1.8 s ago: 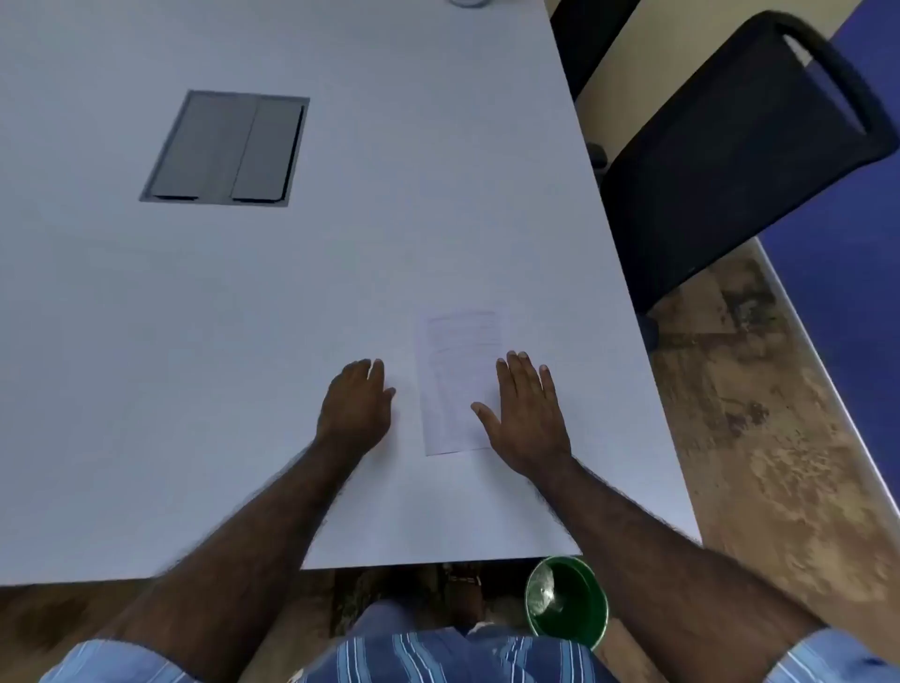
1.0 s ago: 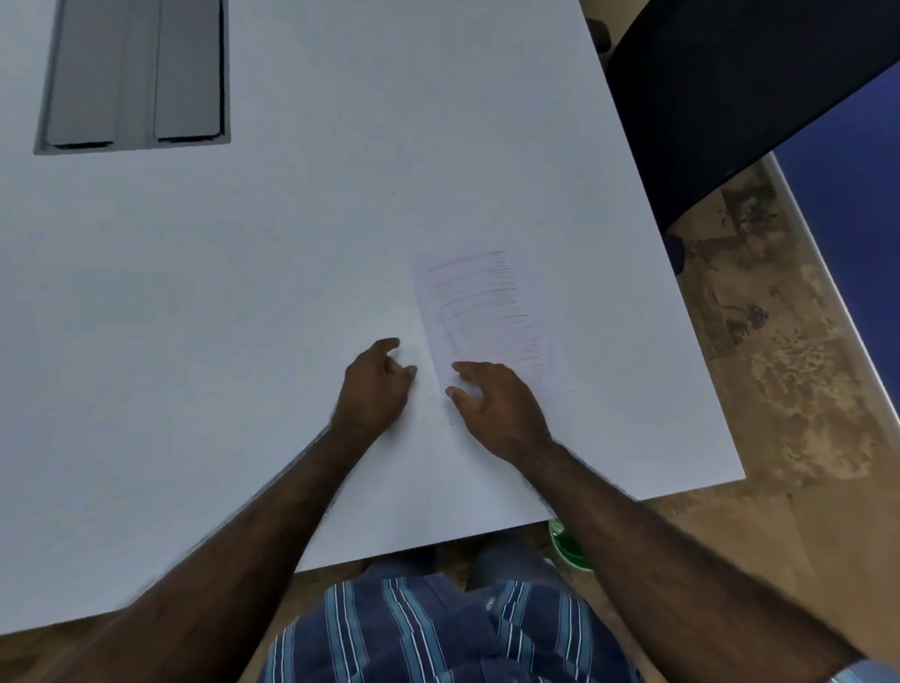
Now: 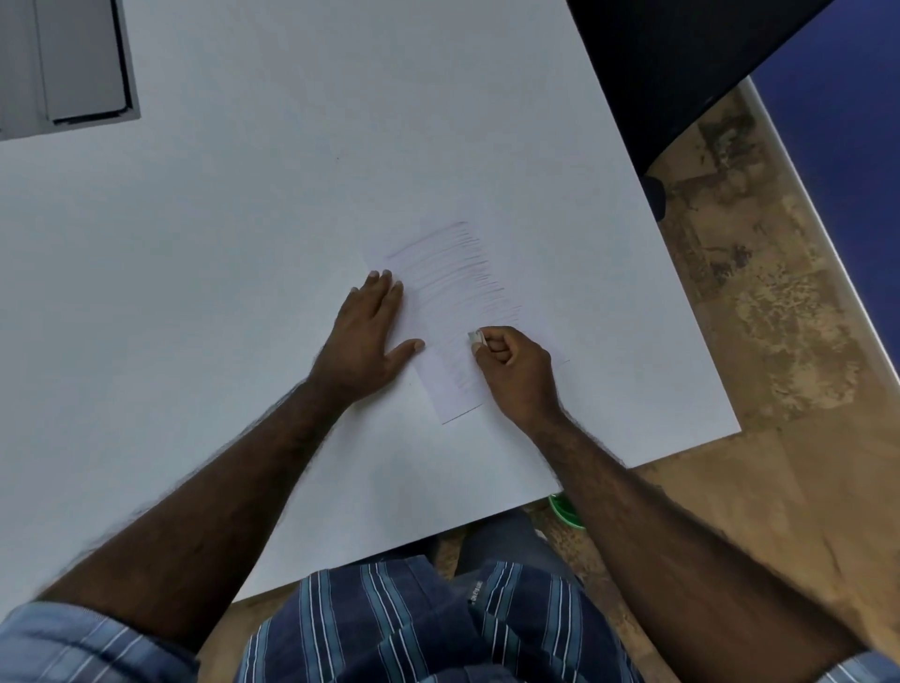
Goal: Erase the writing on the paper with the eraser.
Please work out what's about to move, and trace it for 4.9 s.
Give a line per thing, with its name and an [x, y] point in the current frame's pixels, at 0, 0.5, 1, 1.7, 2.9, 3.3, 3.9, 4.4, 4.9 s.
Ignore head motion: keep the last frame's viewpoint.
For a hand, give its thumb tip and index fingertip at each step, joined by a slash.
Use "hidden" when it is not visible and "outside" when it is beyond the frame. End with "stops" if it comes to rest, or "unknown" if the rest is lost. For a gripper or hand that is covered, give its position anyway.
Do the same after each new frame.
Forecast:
small white eraser: [475, 338] [504, 372] [531, 402] [467, 354] [466, 306] [467, 298] [443, 329] [465, 311] [442, 347]
sheet of paper with pencil lines: [457, 310] [480, 339] [505, 365] stops
left hand: [416, 339]/[391, 281] [424, 354]/[398, 304] [450, 379]/[418, 319] [464, 397]/[412, 325] stops
right hand: [478, 345]/[480, 339] [507, 382]/[506, 373] [536, 411]/[533, 399] [469, 362]/[473, 343] [475, 312]/[469, 309] [476, 302]/[473, 302] [448, 333]/[443, 328] [473, 315]/[467, 315] [450, 351]/[445, 350]

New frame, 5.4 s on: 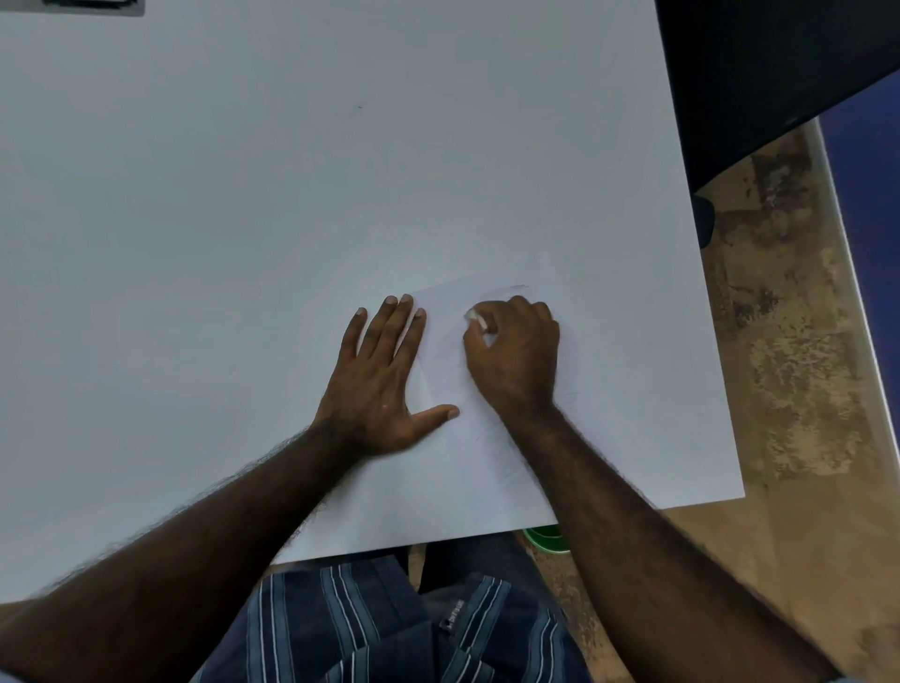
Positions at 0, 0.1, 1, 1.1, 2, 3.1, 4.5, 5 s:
small white eraser: [475, 318] [470, 322] [456, 340] [482, 322] [440, 354] [439, 372] [484, 314] [501, 303]
left hand: [455, 403]/[416, 310] [457, 407]/[422, 310] [465, 431]/[416, 306] stops
right hand: [479, 326]/[476, 323] [473, 326]/[473, 325] [460, 345]/[455, 341] [489, 327]/[486, 323] [445, 359]/[442, 349] [443, 378]/[442, 367] [493, 321]/[489, 319] [510, 311]/[506, 308]

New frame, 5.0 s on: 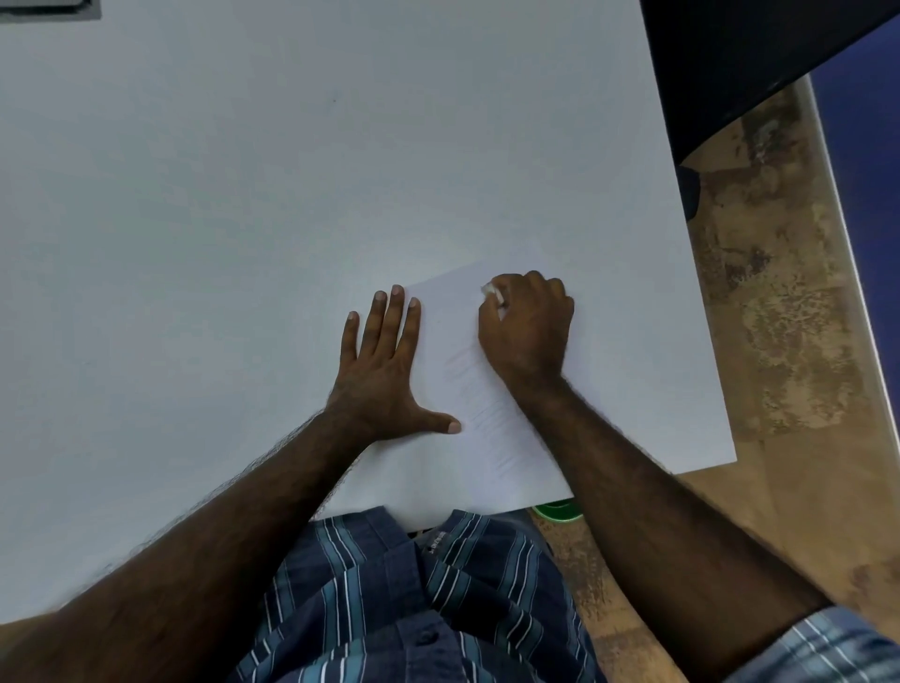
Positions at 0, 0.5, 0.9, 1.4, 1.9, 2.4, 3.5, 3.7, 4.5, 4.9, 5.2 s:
small white eraser: [492, 293] [490, 289] [504, 278] [464, 295] [431, 326] [480, 314] [440, 354] [479, 317] [488, 316] [486, 319] [464, 338]
left hand: [466, 423]/[410, 300] [466, 423]/[410, 300] [466, 424]/[410, 299] [465, 422]/[410, 300] [465, 422]/[410, 300] [465, 392]/[409, 291] [462, 408]/[410, 283] stops
right hand: [502, 300]/[497, 298] [497, 296]/[491, 294] [512, 285]/[508, 286] [472, 302]/[466, 302] [435, 329]/[433, 323] [483, 318]/[482, 314] [447, 355]/[443, 348] [489, 322]/[485, 321] [499, 322]/[495, 321] [496, 325]/[491, 322] [472, 343]/[468, 338]

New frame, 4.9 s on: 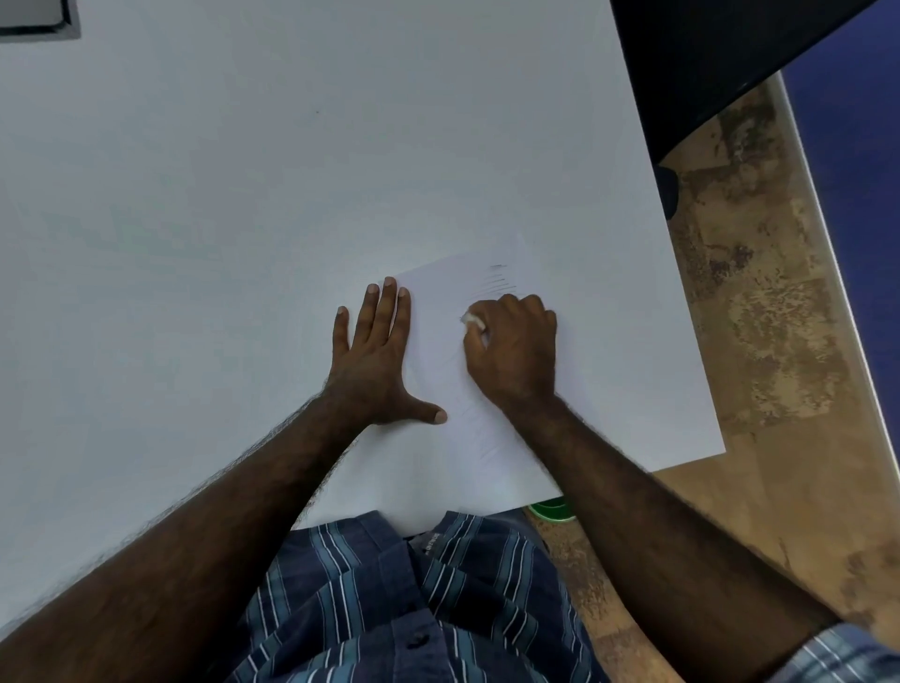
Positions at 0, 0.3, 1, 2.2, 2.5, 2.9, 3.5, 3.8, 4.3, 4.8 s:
small white eraser: [472, 321] [452, 341] [432, 359] [464, 342] [476, 332] [474, 329] [435, 349] [456, 315] [448, 313] [463, 303]
right hand: [483, 327]/[478, 324] [460, 345]/[455, 340] [440, 364]/[437, 359] [471, 349]/[469, 347] [486, 340]/[483, 338] [482, 336]/[479, 336] [439, 353]/[437, 348] [464, 323]/[463, 319] [452, 318]/[453, 313] [465, 307]/[465, 307]

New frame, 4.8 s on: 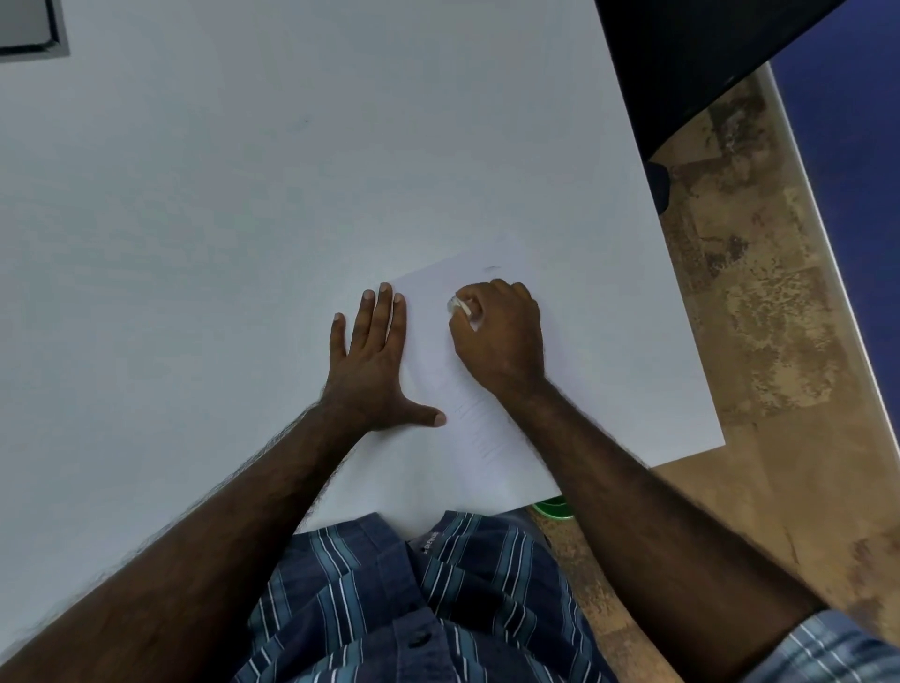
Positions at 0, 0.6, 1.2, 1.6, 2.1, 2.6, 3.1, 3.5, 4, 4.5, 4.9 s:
small white eraser: [458, 306] [458, 341] [488, 299] [491, 292] [482, 293] [469, 301] [447, 314] [472, 293] [470, 293] [458, 300] [466, 287]
left hand: [452, 414]/[392, 293] [429, 348]/[437, 280] [435, 365]/[445, 273] [433, 365]/[447, 269] [434, 365]/[436, 266] stops
right hand: [461, 310]/[461, 310] [464, 346]/[463, 337] [499, 309]/[492, 307] [501, 299]/[493, 297] [493, 301]/[486, 302] [482, 307]/[475, 308] [456, 315]/[452, 316] [484, 297]/[477, 299] [482, 295]/[475, 298] [467, 302]/[464, 303] [475, 292]/[473, 291]

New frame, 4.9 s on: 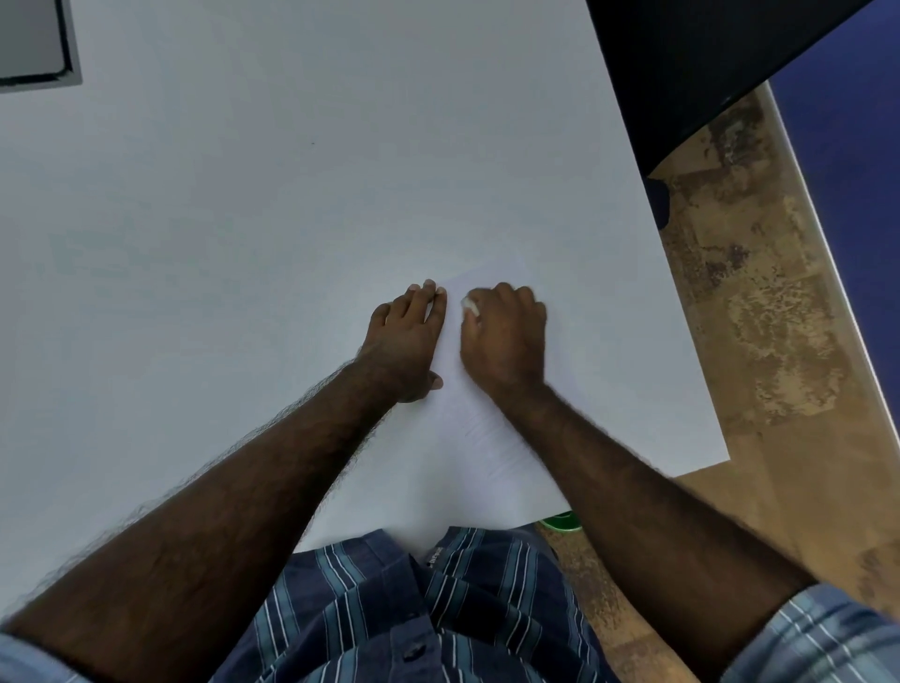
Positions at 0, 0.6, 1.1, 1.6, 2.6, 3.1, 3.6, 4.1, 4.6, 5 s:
small white eraser: [470, 306] [488, 296] [511, 279] [497, 291] [513, 309] [506, 304] [501, 307] [494, 301] [474, 301] [494, 293]
left hand: [439, 381]/[436, 286] [438, 380]/[436, 286] [439, 381]/[437, 285] [439, 381]/[437, 284] [463, 407]/[441, 303] stops
right hand: [479, 310]/[476, 309] [500, 301]/[498, 302] [525, 289]/[520, 290] [508, 298]/[505, 298] [524, 319]/[520, 317] [518, 309]/[512, 312] [511, 311]/[508, 314] [506, 306]/[503, 311] [484, 304]/[483, 306] [506, 299]/[502, 302]

